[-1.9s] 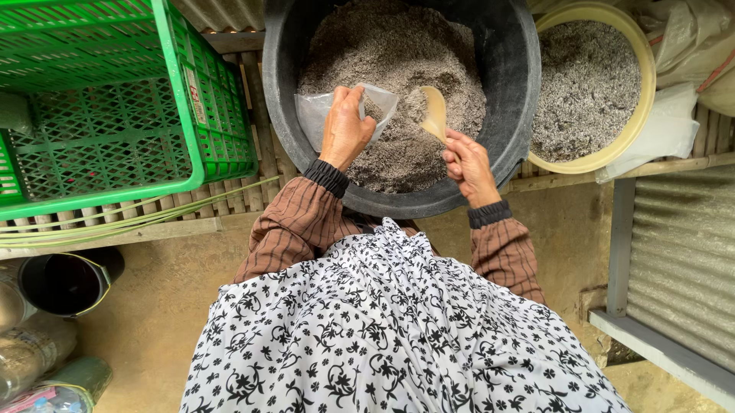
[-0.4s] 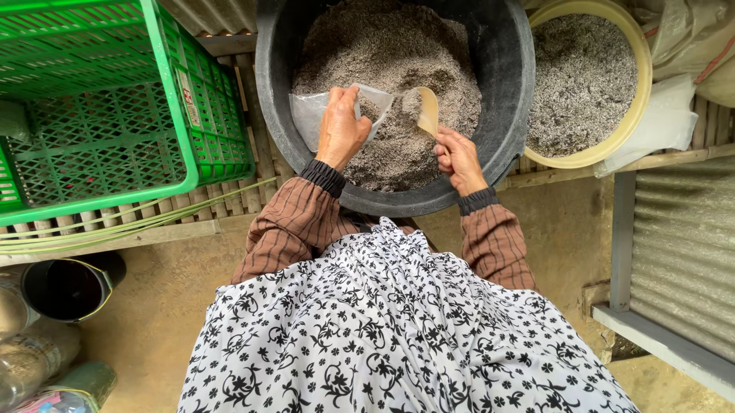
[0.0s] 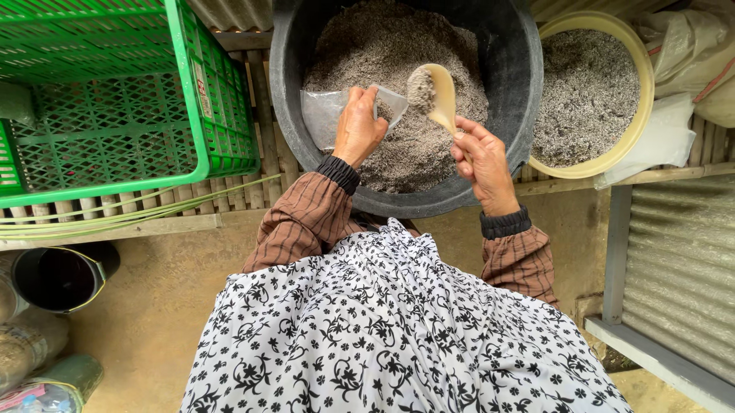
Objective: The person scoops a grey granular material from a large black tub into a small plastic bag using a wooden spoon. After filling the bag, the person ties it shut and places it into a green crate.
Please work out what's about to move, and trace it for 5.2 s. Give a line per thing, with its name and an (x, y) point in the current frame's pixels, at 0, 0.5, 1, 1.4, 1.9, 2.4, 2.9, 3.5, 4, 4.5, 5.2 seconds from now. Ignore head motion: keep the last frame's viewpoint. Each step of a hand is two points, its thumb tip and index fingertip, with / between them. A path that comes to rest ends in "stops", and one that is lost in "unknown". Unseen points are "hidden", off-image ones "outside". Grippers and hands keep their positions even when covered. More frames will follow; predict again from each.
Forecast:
beige wooden spoon: (442, 106) (406, 111) (376, 51) (366, 47) (404, 113) (438, 96) (392, 80) (417, 93) (407, 104) (428, 76) (387, 81)
small clear plastic bag: (351, 114) (335, 116) (356, 111) (355, 99) (361, 104) (361, 94) (358, 91) (354, 86) (354, 83) stops
left hand: (377, 120)/(375, 86) (376, 117)/(371, 88) (352, 121)/(350, 81) (342, 112)/(339, 67) (350, 108)/(351, 65) (354, 104)/(355, 62) (352, 93)/(347, 49) (337, 94)/(336, 56) (340, 92)/(340, 57) (348, 94)/(346, 53) (349, 88)/(346, 45)
right hand: (459, 135)/(453, 118) (417, 148)/(424, 125) (386, 101)/(400, 68) (378, 98)/(392, 62) (412, 132)/(409, 124) (455, 126)/(449, 113) (406, 116)/(405, 92) (426, 118)/(432, 101) (418, 124)/(414, 115) (450, 107)/(440, 92) (398, 125)/(408, 97)

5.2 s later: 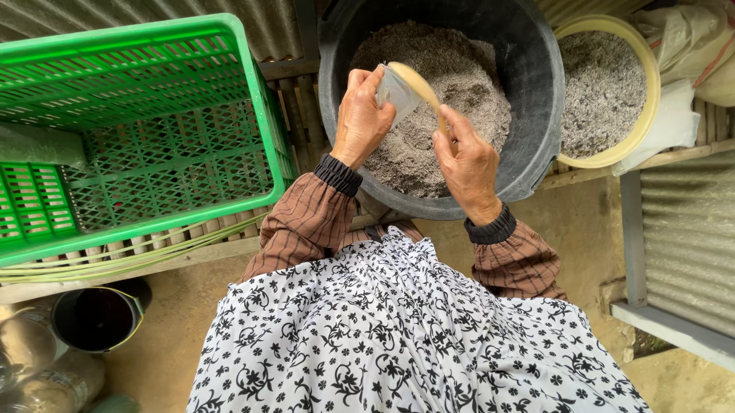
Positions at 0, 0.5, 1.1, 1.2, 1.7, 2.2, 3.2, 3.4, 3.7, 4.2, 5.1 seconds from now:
beige wooden spoon: (424, 92) (446, 106) (457, 94) (463, 84) (428, 85) (450, 93) (463, 81) (440, 82) (425, 85) (461, 94) (464, 84)
right hand: (436, 132)/(444, 105) (452, 129)/(456, 118) (475, 116)/(467, 106) (486, 107)/(475, 97) (444, 121)/(444, 93) (463, 116)/(465, 99) (491, 112)/(479, 96) (470, 111)/(458, 95) (441, 128)/(446, 97) (468, 118)/(472, 103) (489, 115)/(477, 100)

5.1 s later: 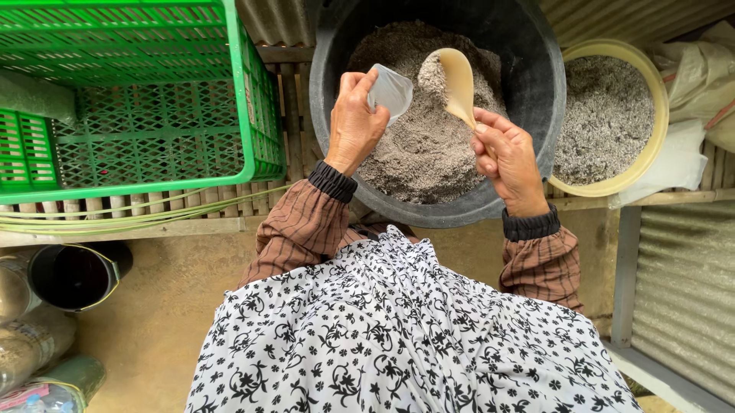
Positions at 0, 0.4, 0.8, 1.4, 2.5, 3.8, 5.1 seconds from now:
beige wooden spoon: (459, 94) (412, 92) (443, 81) (435, 118) (412, 95) (452, 87) (437, 117)
right hand: (481, 128)/(471, 112) (425, 134)/(429, 106) (453, 118)/(460, 97) (448, 138)/(442, 129) (426, 141)/(435, 111) (478, 121)/(467, 105) (447, 136)/(444, 128)

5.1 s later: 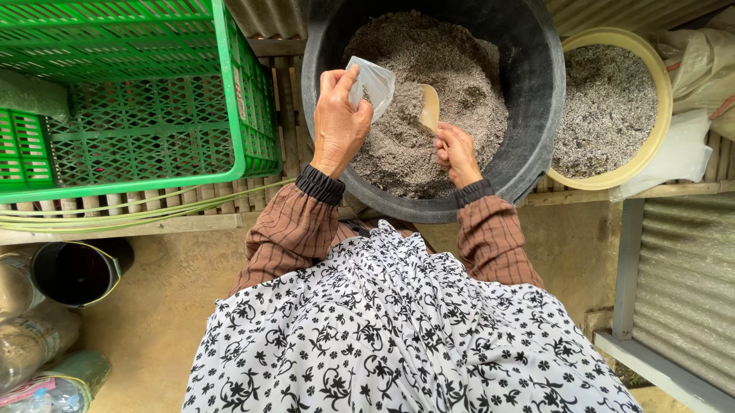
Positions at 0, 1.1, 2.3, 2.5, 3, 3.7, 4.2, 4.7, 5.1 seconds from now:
beige wooden spoon: (430, 112) (403, 91) (441, 100) (445, 83) (400, 81) (392, 40) (424, 104) (444, 95) (419, 85)
left hand: (359, 103)/(354, 67) (373, 103)/(362, 68) (363, 103)/(357, 68) (368, 107)/(362, 71) (366, 102)/(357, 67) (344, 95)/(342, 61) (352, 99)/(353, 62) (360, 101)/(353, 64) (366, 102)/(356, 61)
right hand: (440, 132)/(437, 124) (412, 135)/(418, 104) (459, 128)/(452, 115) (470, 120)/(458, 102) (419, 126)/(426, 95) (415, 72)/(413, 63) (432, 126)/(431, 115) (462, 123)/(455, 112) (446, 120)/(435, 106)

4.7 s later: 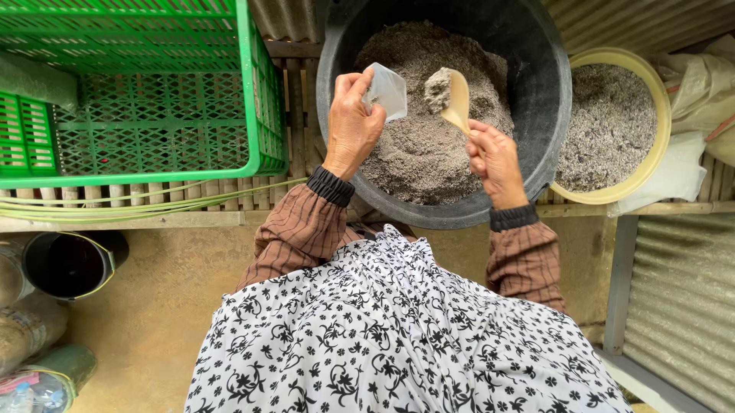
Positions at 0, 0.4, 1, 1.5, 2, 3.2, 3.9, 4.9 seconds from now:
beige wooden spoon: (457, 106) (435, 94) (424, 82) (435, 116) (434, 113) (414, 96) (435, 132) (429, 91)
right hand: (473, 133)/(466, 123) (460, 129)/(450, 115) (442, 133)/(450, 108) (444, 139)/(443, 130) (441, 133)/(441, 123) (428, 141)/(435, 112) (443, 154)/(439, 145) (442, 128)/(438, 105)

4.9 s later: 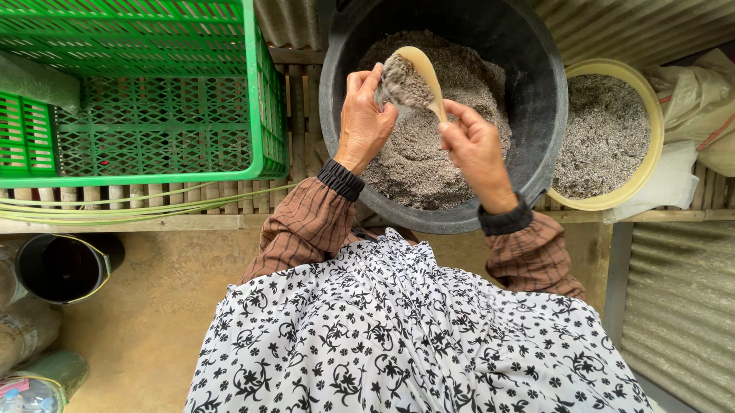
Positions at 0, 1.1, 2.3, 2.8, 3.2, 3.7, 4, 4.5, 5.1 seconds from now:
beige wooden spoon: (428, 87) (439, 122) (431, 77) (433, 129) (452, 122) (429, 90) (415, 85) (439, 103) (439, 123)
right hand: (441, 123)/(438, 101) (449, 143)/(445, 135) (447, 131)/(456, 104) (439, 152)/(437, 142) (466, 146)/(460, 135) (446, 124)/(438, 107) (418, 134)/(430, 103) (447, 131)/(448, 118) (450, 143)/(446, 135)

